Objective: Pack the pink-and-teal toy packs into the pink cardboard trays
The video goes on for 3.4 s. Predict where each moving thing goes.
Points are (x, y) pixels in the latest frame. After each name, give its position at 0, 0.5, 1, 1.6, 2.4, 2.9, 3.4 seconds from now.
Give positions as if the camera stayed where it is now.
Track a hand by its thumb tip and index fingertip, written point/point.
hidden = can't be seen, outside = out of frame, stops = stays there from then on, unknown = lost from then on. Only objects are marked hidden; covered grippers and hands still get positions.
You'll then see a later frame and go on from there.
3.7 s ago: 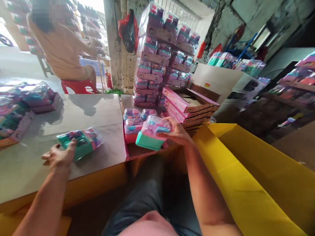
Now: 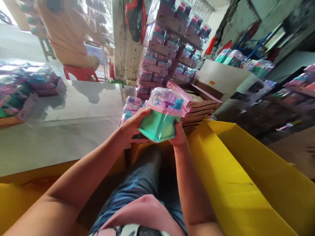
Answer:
teal toy pack with pink-rimmed clear lid: (161, 116) (163, 123) (162, 130) (157, 126) (149, 129) (151, 132) (151, 132)
left hand: (155, 105)/(161, 110) (162, 116)/(162, 120) (154, 106)/(159, 113) (151, 126)/(154, 119) (145, 122)/(145, 121) (141, 112)/(140, 106) (141, 112)/(142, 108)
right hand: (176, 120)/(164, 113) (177, 123)/(174, 117) (173, 134)/(175, 120) (157, 130)/(164, 116) (142, 137)/(140, 142) (143, 114)/(144, 108) (143, 113)/(141, 113)

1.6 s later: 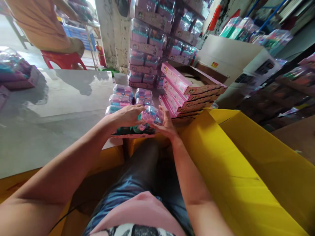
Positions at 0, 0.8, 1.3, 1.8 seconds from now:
teal toy pack with pink-rimmed clear lid: (150, 119) (143, 122) (145, 125) (145, 125)
left hand: (143, 120)/(146, 111) (135, 115)/(136, 113) (129, 103)/(129, 96) (130, 104)/(132, 98)
right hand: (149, 124)/(157, 107) (133, 133)/(132, 137) (132, 105)/(135, 98) (133, 104)/(132, 105)

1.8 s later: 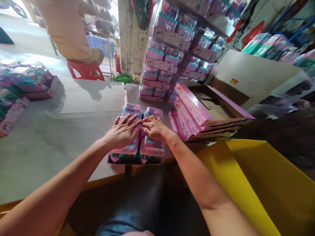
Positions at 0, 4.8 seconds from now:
pink cardboard tray: (213, 105) (139, 145)
left hand: (138, 129)/(141, 120) (173, 150)/(167, 138)
right hand: (142, 129)/(140, 128) (186, 163)/(190, 159)

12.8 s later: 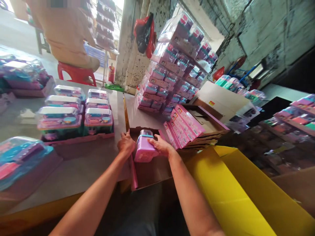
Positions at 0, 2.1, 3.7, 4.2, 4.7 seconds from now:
pink toy pack with blue-rimmed clear lid: (146, 146) (144, 129) (155, 135) stops
pink toy pack with blue-rimmed clear lid: (25, 168) (25, 168) hidden hidden (174, 130)
left hand: (129, 139)/(129, 133) (144, 138)/(133, 128) unknown

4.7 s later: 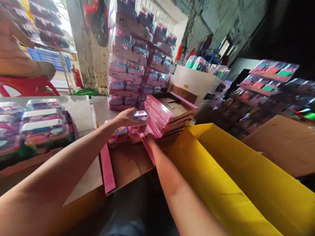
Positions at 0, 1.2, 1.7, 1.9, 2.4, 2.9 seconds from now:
pink toy pack with blue-rimmed clear lid: (138, 124) (133, 131) (133, 131) (134, 128) (131, 131) (131, 133)
left hand: (142, 122)/(138, 111) (140, 128)/(141, 119) (143, 129)/(144, 114) (134, 130)/(134, 114) (127, 136)/(125, 124) (125, 136)/(123, 127)
right hand: (141, 136)/(145, 139) (142, 132)/(144, 135) (141, 134)/(144, 126) (140, 133)/(146, 121) (128, 129)/(132, 119) (127, 128)/(131, 119)

